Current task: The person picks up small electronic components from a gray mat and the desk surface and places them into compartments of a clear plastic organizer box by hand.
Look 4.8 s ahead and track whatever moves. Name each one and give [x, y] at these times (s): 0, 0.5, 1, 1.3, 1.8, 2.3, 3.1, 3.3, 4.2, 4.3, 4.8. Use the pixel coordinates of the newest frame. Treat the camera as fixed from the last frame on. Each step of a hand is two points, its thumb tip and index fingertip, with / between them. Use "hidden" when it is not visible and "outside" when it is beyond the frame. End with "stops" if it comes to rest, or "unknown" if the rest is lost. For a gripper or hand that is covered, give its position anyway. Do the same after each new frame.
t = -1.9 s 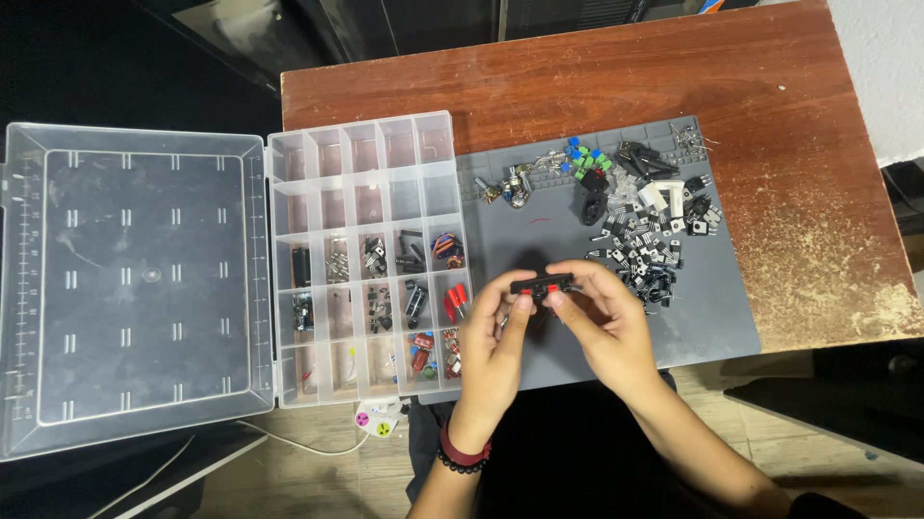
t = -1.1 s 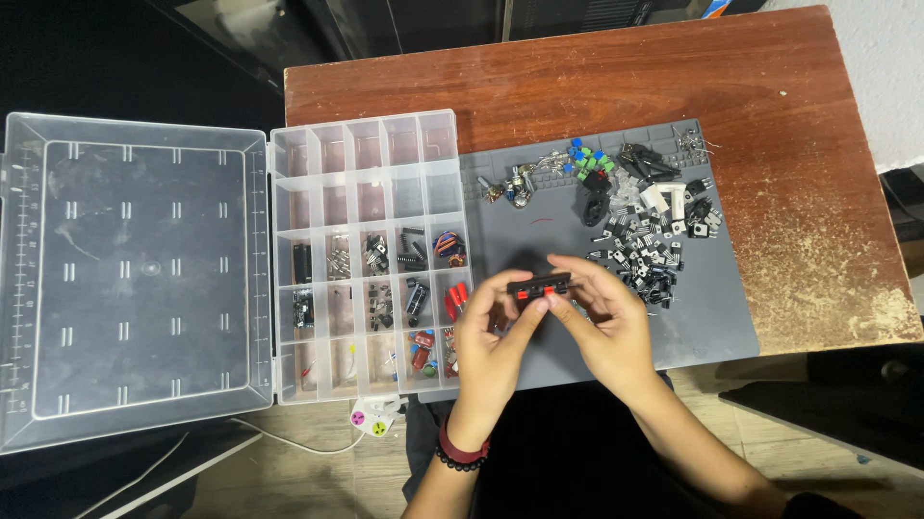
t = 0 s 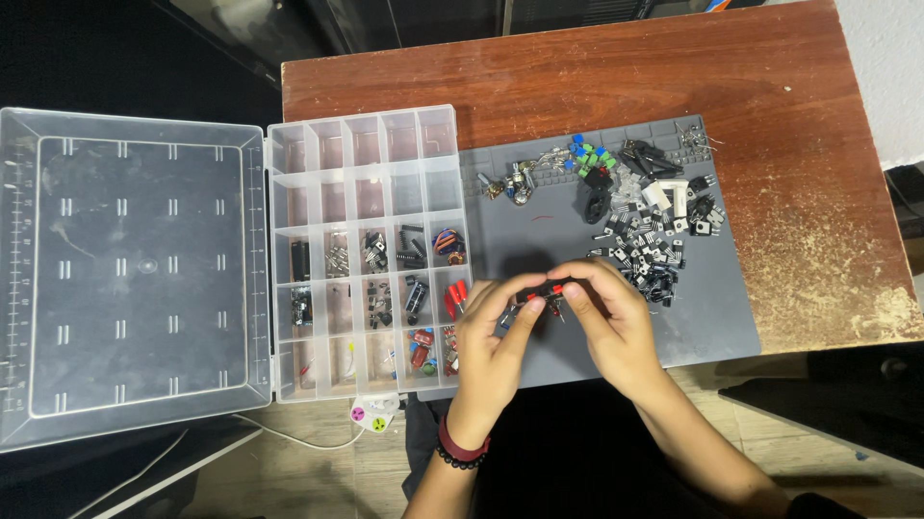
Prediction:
black speaker terminal with red tabs: [543, 291] [541, 290] [538, 308] [536, 308] [540, 308] [530, 311] [442, 187] [439, 181] [447, 186] stops
left hand: [539, 297]/[541, 275] [539, 299]/[531, 273] [546, 318]/[537, 302] [536, 308]/[532, 293] [549, 319]/[537, 290] [542, 312]/[535, 300] [455, 184]/[444, 165] [448, 181]/[436, 167] [429, 205]/[429, 191] [437, 208]/[436, 186] [536, 264]/[545, 236]
right hand: [572, 282]/[552, 276] [549, 296]/[544, 273] [552, 318]/[548, 297] [545, 321]/[545, 294] [550, 319]/[549, 294] [545, 323]/[545, 310] [564, 312]/[558, 295] [574, 304]/[568, 285] [580, 271]/[575, 258] [590, 251]/[591, 234] [591, 220]/[602, 199]

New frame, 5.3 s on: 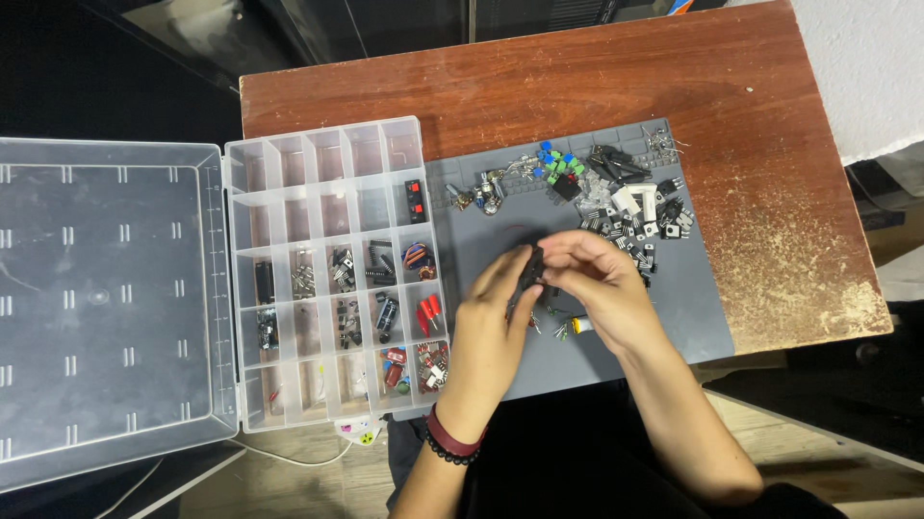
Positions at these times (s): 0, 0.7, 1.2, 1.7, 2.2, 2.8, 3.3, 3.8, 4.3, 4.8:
large black plastic socket piece: [531, 268] [489, 241] [470, 243] stops
small black rectangular component: hidden [548, 259] [541, 277] [530, 282] [526, 282] [526, 291] [537, 290] [534, 289] [522, 285] [518, 289]
left hand: [539, 286]/[532, 244] [526, 285]/[505, 238] [539, 288]/[544, 268] [539, 299]/[535, 274] [518, 289]/[524, 273] [516, 294]/[522, 278] [528, 301]/[529, 281] [532, 298]/[522, 281] [528, 292]/[515, 279] [530, 302]/[513, 272]
right hand: [542, 273]/[540, 243] [549, 267]/[553, 241] [541, 279]/[539, 263] [526, 285]/[527, 271] [530, 286]/[530, 269] [532, 299]/[530, 279] [548, 286]/[542, 284] [544, 288]/[537, 302] [526, 293]/[529, 276] [524, 297]/[516, 294]

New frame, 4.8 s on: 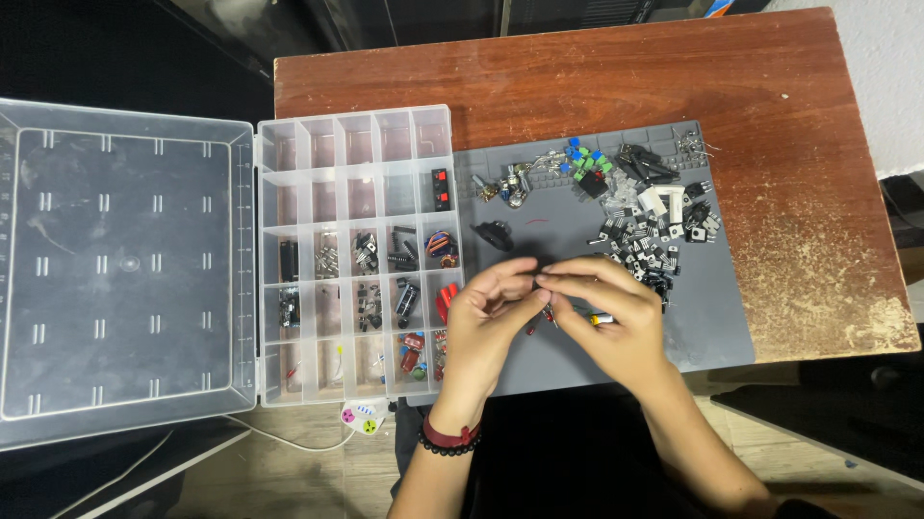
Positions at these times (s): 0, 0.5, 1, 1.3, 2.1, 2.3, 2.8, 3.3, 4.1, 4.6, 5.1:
left hand: [553, 294]/[536, 263] [550, 295]/[537, 274] [537, 289]/[535, 279] [526, 284]/[526, 279] [530, 296]/[531, 273] [531, 296]/[534, 271] [538, 303]/[548, 280] [535, 295]/[534, 280] [521, 288]/[536, 278] [508, 288]/[533, 270] [523, 293]/[521, 263]
right hand: [548, 288]/[542, 283] [552, 287]/[547, 272] [557, 283]/[548, 279] [547, 288]/[537, 272] [536, 294]/[545, 291] [533, 290]/[540, 294] [540, 296]/[545, 303] [556, 289]/[549, 277] [545, 294]/[545, 285] [550, 287]/[548, 278] [556, 286]/[548, 260]

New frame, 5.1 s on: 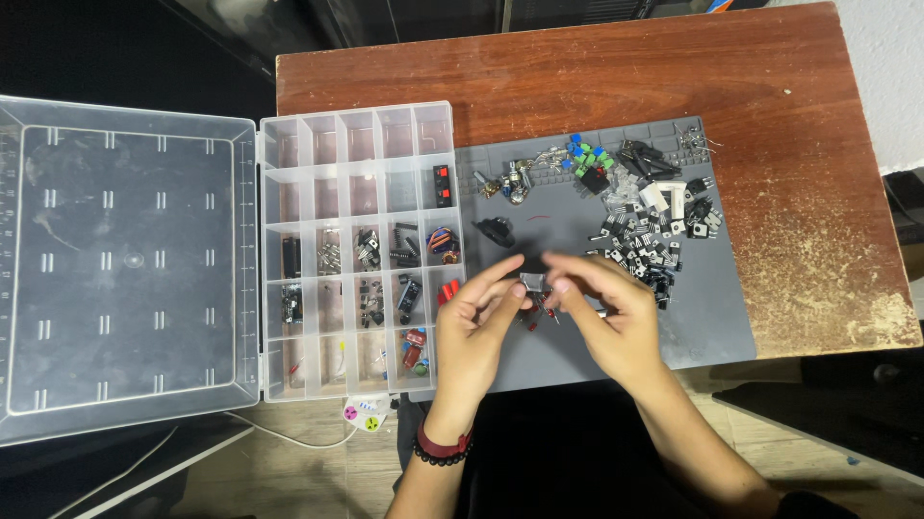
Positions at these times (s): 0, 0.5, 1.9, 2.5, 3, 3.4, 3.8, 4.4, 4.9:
small black rectangular component: [534, 284] [545, 282] [354, 289] hidden hidden hidden [278, 255] stops
left hand: [523, 290]/[522, 261] [543, 296]/[538, 275] [353, 298]/[351, 283] [285, 256]/[274, 258] [288, 263]/[268, 265] [323, 254]/[312, 261] [467, 271]/[463, 262] [567, 317]/[553, 287] [547, 306]/[537, 272]
right hand: [556, 283]/[549, 257] [551, 285]/[549, 275] [577, 290]/[579, 296] [603, 276]/[605, 277] [651, 257]/[652, 259] [665, 258]/[668, 258] [674, 261]/[676, 259] [608, 303]/[609, 301] [604, 329]/[601, 309]

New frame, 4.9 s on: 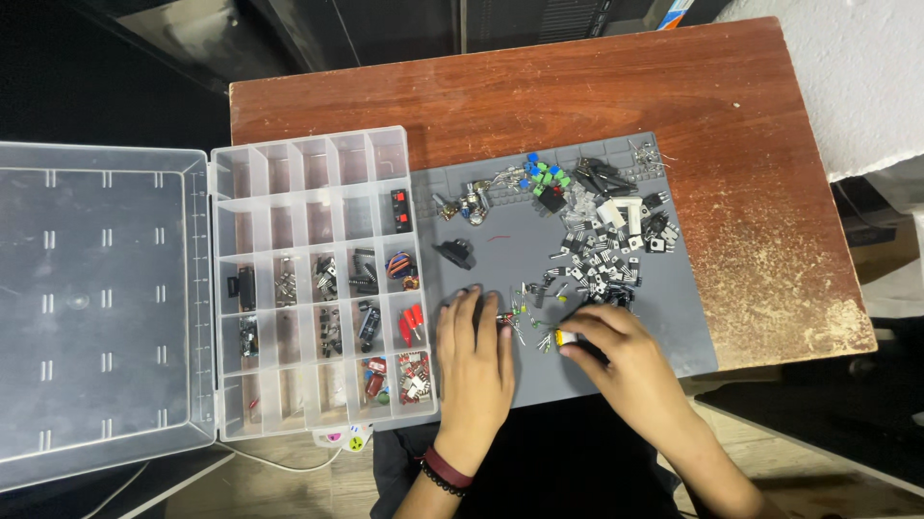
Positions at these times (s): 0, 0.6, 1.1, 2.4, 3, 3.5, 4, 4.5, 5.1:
small silver battery with yellow tape: [566, 337] [520, 287] [514, 303] [512, 305] [513, 307] [498, 307] [507, 302] [515, 306] [489, 299]
left hand: [504, 330]/[493, 296] [517, 311]/[507, 276] [508, 315]/[505, 282] [495, 316]/[500, 289] [499, 314]/[503, 296] [482, 312]/[496, 310] [495, 312]/[494, 286] [502, 316]/[506, 289] [487, 306]/[491, 299]
right hand: [563, 350]/[561, 329] [532, 288]/[522, 279] [520, 305]/[517, 287] [520, 311]/[516, 300] [523, 306]/[516, 286] [507, 312]/[500, 296] [517, 302]/[509, 297] [520, 303]/[515, 302] [505, 308]/[497, 296]

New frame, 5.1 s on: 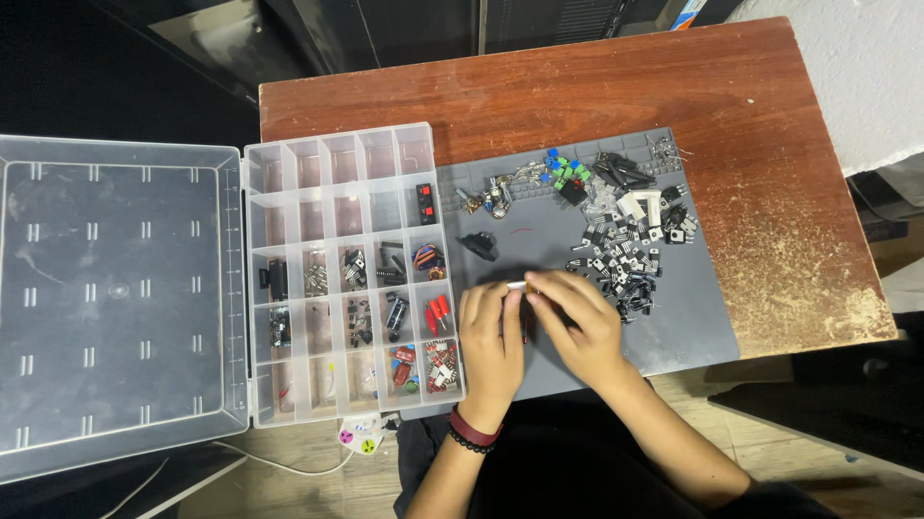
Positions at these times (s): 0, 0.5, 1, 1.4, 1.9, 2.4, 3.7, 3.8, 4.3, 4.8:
small silver battery with yellow tape: [517, 285] [524, 288] [532, 287] [539, 294] [523, 290] [524, 286] [528, 289] [526, 289] [540, 286] [519, 281]
left hand: [516, 291]/[519, 285] [517, 295]/[522, 276] [527, 293]/[526, 263] [538, 299]/[535, 272] [525, 297]/[525, 286] [520, 294]/[524, 278] [526, 296]/[525, 280] [524, 296]/[525, 282] [533, 294]/[535, 271] [523, 291]/[520, 261]
right hand: [534, 292]/[527, 281] [538, 290]/[529, 277] [546, 285]/[536, 279] [555, 282]/[539, 279] [535, 300]/[532, 281] [532, 293]/[529, 275] stops

